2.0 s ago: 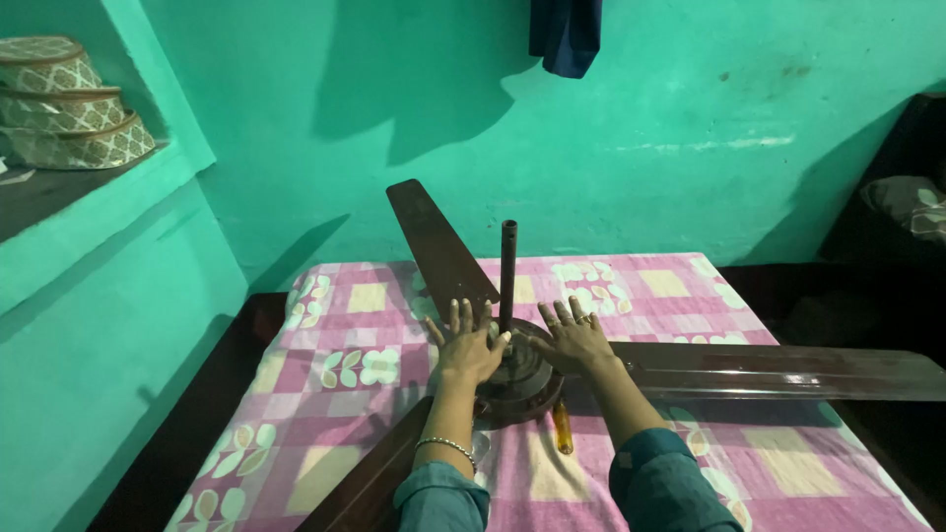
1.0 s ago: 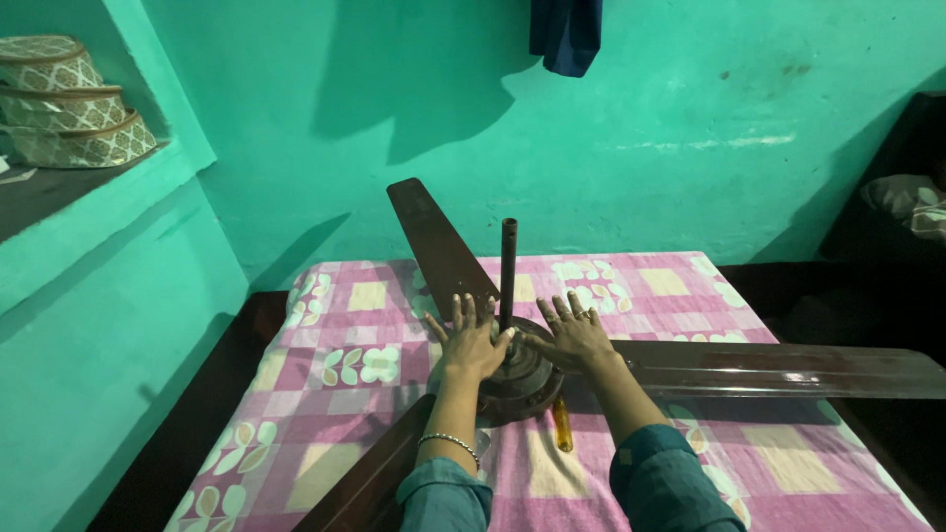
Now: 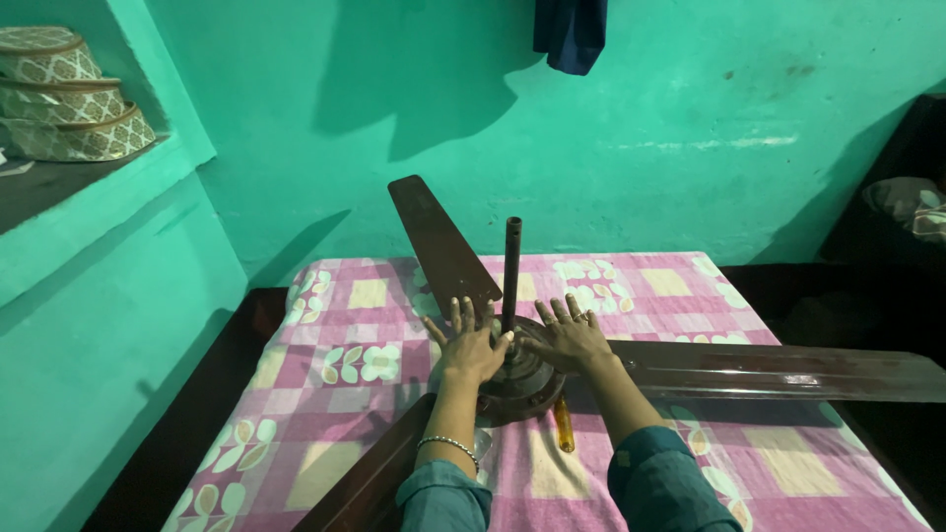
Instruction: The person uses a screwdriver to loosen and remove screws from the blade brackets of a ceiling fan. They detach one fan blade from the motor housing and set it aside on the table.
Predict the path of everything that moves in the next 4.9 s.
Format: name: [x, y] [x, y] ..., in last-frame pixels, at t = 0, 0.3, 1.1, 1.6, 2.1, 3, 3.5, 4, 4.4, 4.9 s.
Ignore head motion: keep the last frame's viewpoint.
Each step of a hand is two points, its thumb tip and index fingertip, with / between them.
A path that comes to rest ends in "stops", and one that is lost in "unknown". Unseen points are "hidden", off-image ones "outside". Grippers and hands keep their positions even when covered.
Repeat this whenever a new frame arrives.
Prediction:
left hand: [509, 334]/[488, 299] [510, 335]/[489, 300] [511, 336]/[492, 305] [511, 337]/[495, 318] [514, 335]/[497, 307] [511, 333]/[492, 298] [511, 334]/[491, 302] [510, 336]/[490, 300] [505, 334]/[483, 297] [497, 347]/[477, 312]

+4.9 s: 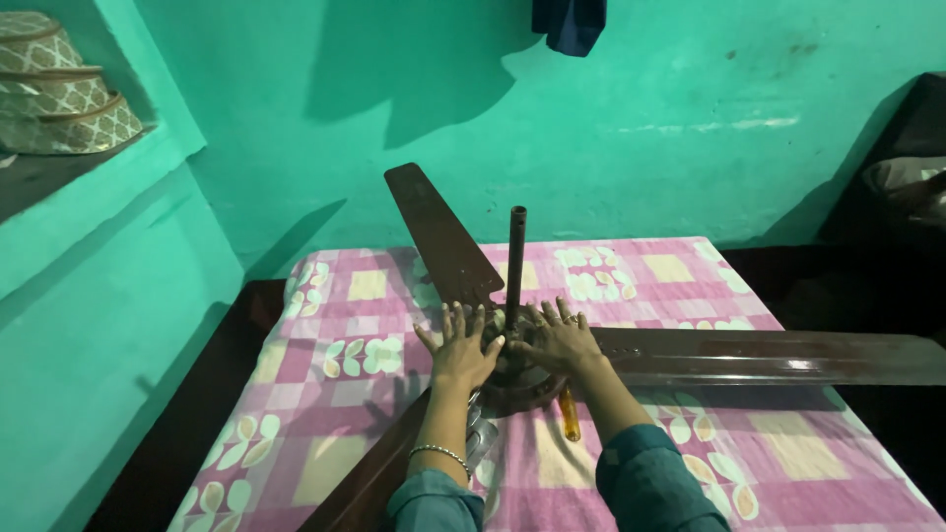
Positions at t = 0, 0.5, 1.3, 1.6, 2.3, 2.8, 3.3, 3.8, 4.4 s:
left hand: [502, 339]/[479, 305] [498, 338]/[476, 305] [500, 338]/[477, 302] [501, 335]/[479, 299] [509, 337]/[486, 301] [503, 343]/[480, 306] [507, 358]/[480, 320] [520, 371]/[484, 321] [534, 390]/[486, 323]
right hand: [513, 345]/[532, 302] [509, 347]/[524, 310] [507, 344]/[530, 298] [508, 345]/[528, 299] [514, 348]/[537, 300] [510, 355]/[534, 306] [533, 364]/[550, 316] [559, 364]/[558, 353] [545, 411]/[565, 398]

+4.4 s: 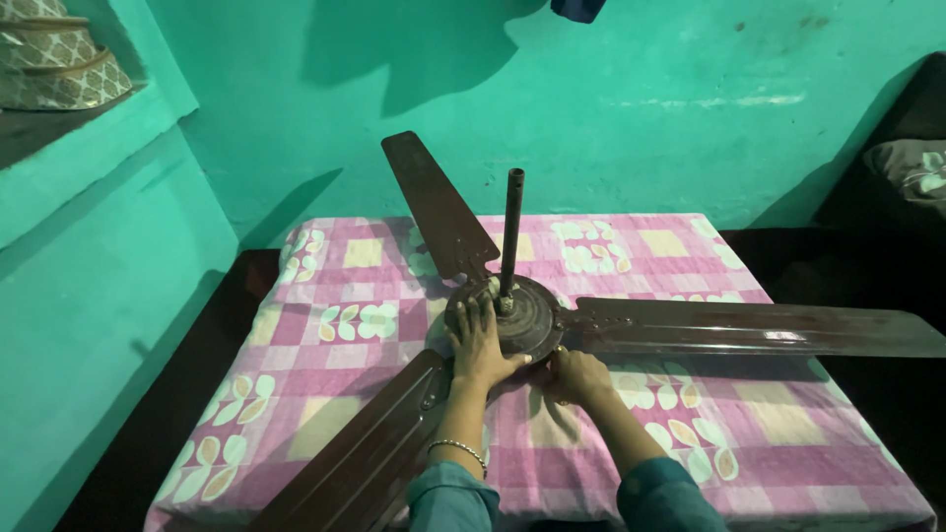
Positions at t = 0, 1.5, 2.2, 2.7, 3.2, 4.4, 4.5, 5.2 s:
yellow-handled screwdriver: [556, 375] [596, 250] [600, 247] [591, 250] [587, 252] [575, 246] stops
left hand: [529, 361]/[484, 295] [550, 326]/[489, 291] [547, 274]/[545, 253] [563, 276]/[565, 259] [579, 286]/[586, 267] [577, 268]/[574, 236] stops
right hand: [539, 381]/[559, 370] [618, 233]/[634, 198] [623, 235]/[639, 208] [610, 245]/[620, 209] [604, 244]/[615, 206] [589, 238]/[600, 211] [577, 251]/[597, 224] [590, 246]/[612, 216]

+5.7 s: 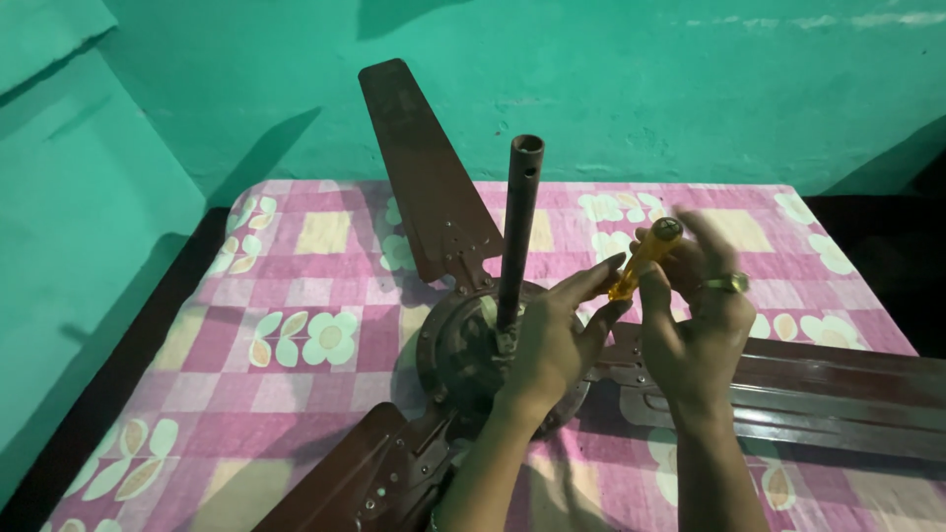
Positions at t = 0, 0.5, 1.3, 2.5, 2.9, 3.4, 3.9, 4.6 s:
left hand: [616, 309]/[619, 254] [620, 304]/[629, 265] [619, 314]/[620, 260] [629, 318]/[633, 273] [616, 328]/[628, 276] [621, 316]/[626, 278] [622, 314]/[628, 272] [622, 301]/[607, 271]
right hand: [647, 263]/[680, 215] [647, 255]/[679, 209] [634, 259]/[693, 207] [637, 259]/[671, 227] [624, 277]/[673, 236] [625, 275]/[674, 245] [631, 268]/[670, 232] [605, 282]/[657, 230]

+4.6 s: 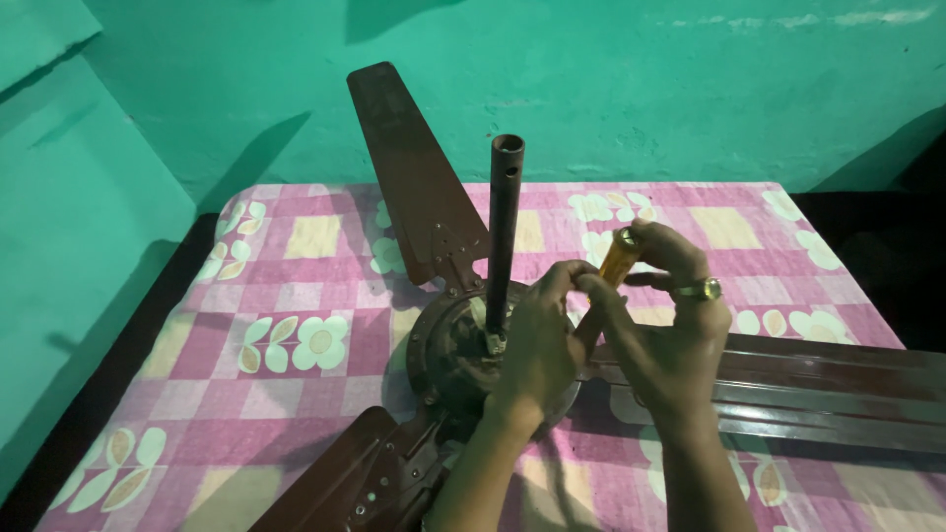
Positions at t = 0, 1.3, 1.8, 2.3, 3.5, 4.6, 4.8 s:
yellow-handled screwdriver: [606, 279] [601, 279] [612, 284] [608, 291] [626, 287] [604, 277] [583, 273]
left hand: [609, 300]/[594, 271] [605, 312]/[590, 287] [613, 302]/[608, 265] [625, 302]/[607, 273] [619, 306]/[615, 281] [597, 307]/[604, 250] [594, 287]/[585, 252]
right hand: [591, 283]/[640, 230] [588, 288]/[633, 229] [616, 268]/[647, 217] [621, 277]/[662, 226] [601, 279]/[673, 236] [612, 274]/[651, 237] [630, 274]/[661, 229]

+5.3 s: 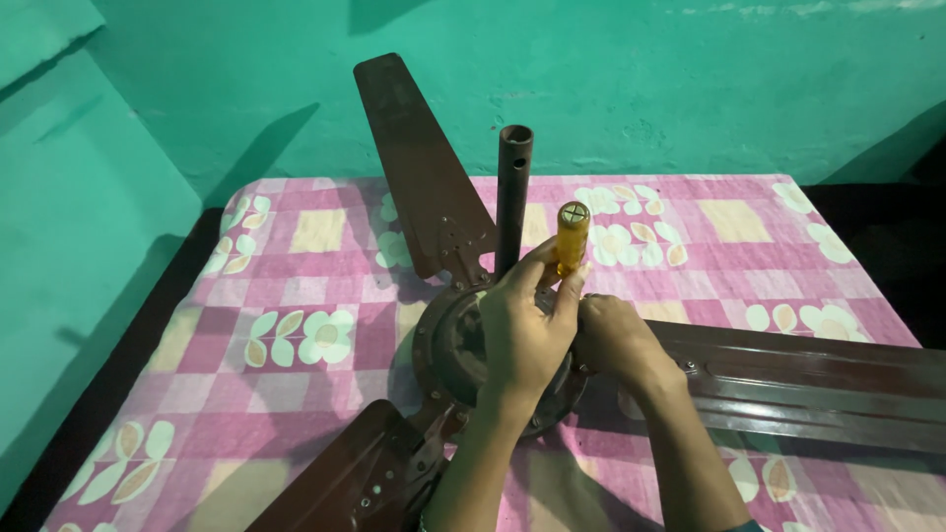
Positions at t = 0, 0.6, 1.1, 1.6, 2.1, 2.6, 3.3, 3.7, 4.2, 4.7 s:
yellow-handled screwdriver: [569, 260] [579, 264] [600, 270] [597, 271] [598, 271] [612, 272] [615, 267] [622, 272] [655, 292] [630, 303]
left hand: [581, 269]/[566, 239] [592, 273]/[579, 241] [616, 289]/[600, 257] [612, 292]/[596, 262] [610, 296]/[594, 242] [612, 304]/[602, 248] [606, 308]/[611, 268] [615, 309]/[622, 270] [582, 348]/[583, 306] [557, 376]/[549, 341]
right hand: [574, 334]/[579, 334] [622, 296]/[614, 288] [600, 331]/[596, 309] [598, 323]/[599, 305] [600, 326]/[595, 299] [605, 328]/[601, 305] [604, 257]/[668, 200] [619, 253]/[657, 206] [680, 237]/[723, 216] [647, 245]/[667, 241]

